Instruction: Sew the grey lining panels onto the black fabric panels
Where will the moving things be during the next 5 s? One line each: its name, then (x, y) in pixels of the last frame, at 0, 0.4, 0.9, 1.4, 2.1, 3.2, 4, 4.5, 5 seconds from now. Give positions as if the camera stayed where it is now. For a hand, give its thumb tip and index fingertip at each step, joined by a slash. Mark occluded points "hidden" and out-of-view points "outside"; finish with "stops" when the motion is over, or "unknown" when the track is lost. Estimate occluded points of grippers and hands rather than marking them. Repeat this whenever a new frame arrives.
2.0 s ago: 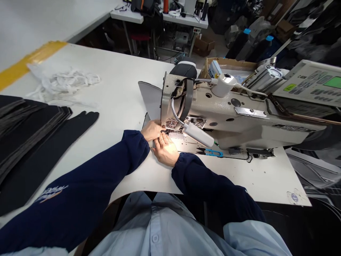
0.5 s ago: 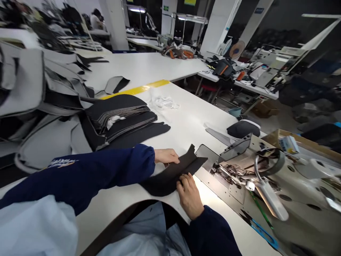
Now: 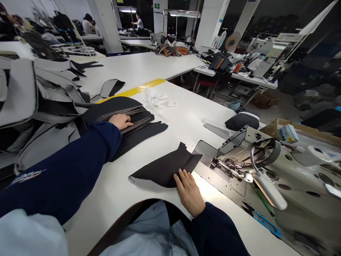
black fabric panel with grey lining: (164, 169) (169, 169) (189, 153) (178, 174) (178, 177) (198, 152) (201, 147) (202, 142) (199, 142)
grey lining panel: hidden hidden (176, 181) (181, 185) (186, 185) (199, 177) (208, 162) (209, 153) (212, 137)
right hand: (182, 186)/(174, 176) (184, 184)/(179, 174) (186, 186)/(183, 185) (186, 191)/(184, 186) (190, 195)/(187, 194) (196, 189)/(193, 190) (199, 181)/(197, 177) (202, 178)/(200, 172) (193, 180)/(194, 175)

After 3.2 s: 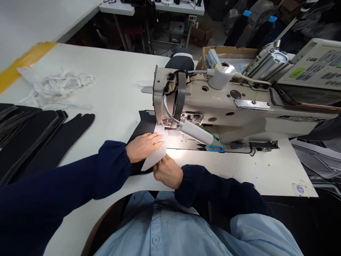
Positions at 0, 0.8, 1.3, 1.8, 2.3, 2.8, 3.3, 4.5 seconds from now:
black fabric panel with grey lining: (143, 128) (144, 122) (142, 116) (139, 116) (138, 116) (140, 115) (139, 115) hidden
grey lining panel: (156, 151) (159, 132) (156, 123) (149, 103) (143, 101) (138, 100) (133, 98) hidden
left hand: (154, 149)/(162, 144) (152, 147)/(162, 141) (156, 138)/(162, 138) (162, 140)/(161, 139) (163, 135)/(163, 136) (161, 133)/(164, 134) (156, 117)/(162, 113) unknown
right hand: (155, 165)/(156, 166) (157, 155)/(155, 152) (158, 150)/(156, 146) (151, 158)/(153, 152) (155, 150)/(153, 144) (154, 146)/(154, 138) (156, 148)/(155, 138) (66, 175)/(52, 166)

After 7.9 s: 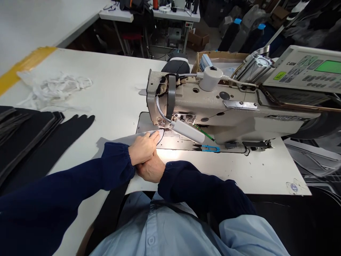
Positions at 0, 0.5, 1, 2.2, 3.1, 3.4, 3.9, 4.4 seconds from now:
long black fabric panel: (116, 197) (116, 198) (125, 189) (147, 172) (157, 154) (159, 149) (159, 153) (157, 148)
grey lining panel: (131, 142) (131, 141) (131, 142) (140, 136) (146, 132) (146, 129) (146, 128) (146, 119)
left hand: (149, 147)/(160, 137) (151, 146)/(161, 137) (140, 154)/(155, 146) (152, 139)/(157, 132) (144, 150)/(150, 147) (148, 150)/(152, 149) (150, 152)/(160, 147) (151, 145)/(157, 149)
right hand: (136, 166)/(132, 158) (137, 164)/(133, 159) (136, 170)/(134, 162) (153, 172)/(152, 154) (156, 165)/(153, 157) (152, 169)/(151, 163) (149, 175)/(146, 167) (149, 165)/(146, 156)

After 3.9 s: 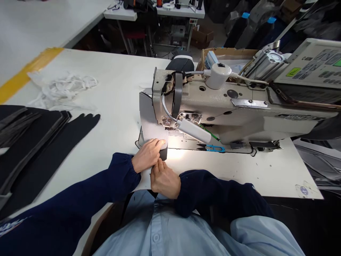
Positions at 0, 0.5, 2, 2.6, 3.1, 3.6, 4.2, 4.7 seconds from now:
long black fabric panel: (163, 152) (160, 147) (162, 128) (153, 144) (133, 162) (142, 154) (137, 136) (137, 138)
grey lining panel: (150, 127) (150, 118) (151, 105) (140, 157) (119, 197) hidden hidden hidden
grey lining panel: hidden hidden hidden hidden hidden (111, 164) (135, 171) (138, 172)
left hand: (154, 151)/(164, 146) (155, 144)/(161, 148) (149, 121)/(158, 112) (146, 150)/(144, 155) (23, 143)/(23, 143) (104, 146)/(115, 132) (151, 146)/(156, 141) (155, 146)/(159, 139)
right hand: (153, 174)/(150, 165) (153, 163)/(150, 155) (157, 147)/(155, 138) (155, 157)/(143, 155) (152, 167)/(140, 169) (144, 164)/(136, 159) (149, 166)/(147, 163) (152, 164)/(148, 161)

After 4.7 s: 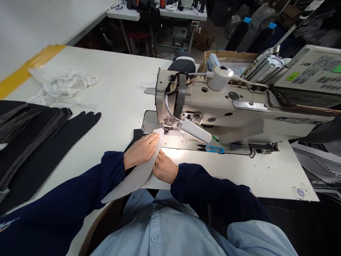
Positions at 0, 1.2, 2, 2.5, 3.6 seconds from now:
long black fabric panel: (138, 137) (142, 143) (146, 124) (146, 125) (142, 115)
grey lining panel: (137, 171) (152, 165) (157, 145) (160, 137) (151, 101)
left hand: (155, 146)/(160, 139) (145, 173)/(158, 164) (155, 144)/(164, 138) (151, 150)/(162, 144) (161, 139)/(160, 140)
right hand: (152, 164)/(148, 160) (151, 187)/(150, 188) (158, 157)/(159, 161) (155, 160)/(155, 161) (153, 158)/(151, 153)

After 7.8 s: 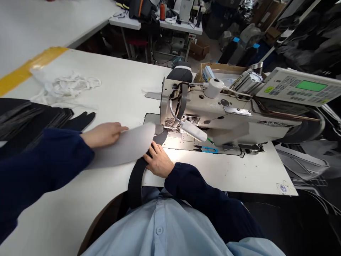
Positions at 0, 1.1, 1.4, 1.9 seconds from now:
long black fabric panel: (137, 174) (132, 179) stops
grey lining panel: (124, 146) (140, 141) (145, 140) (142, 139)
right hand: (145, 165)/(143, 154) (146, 158)/(145, 154) stops

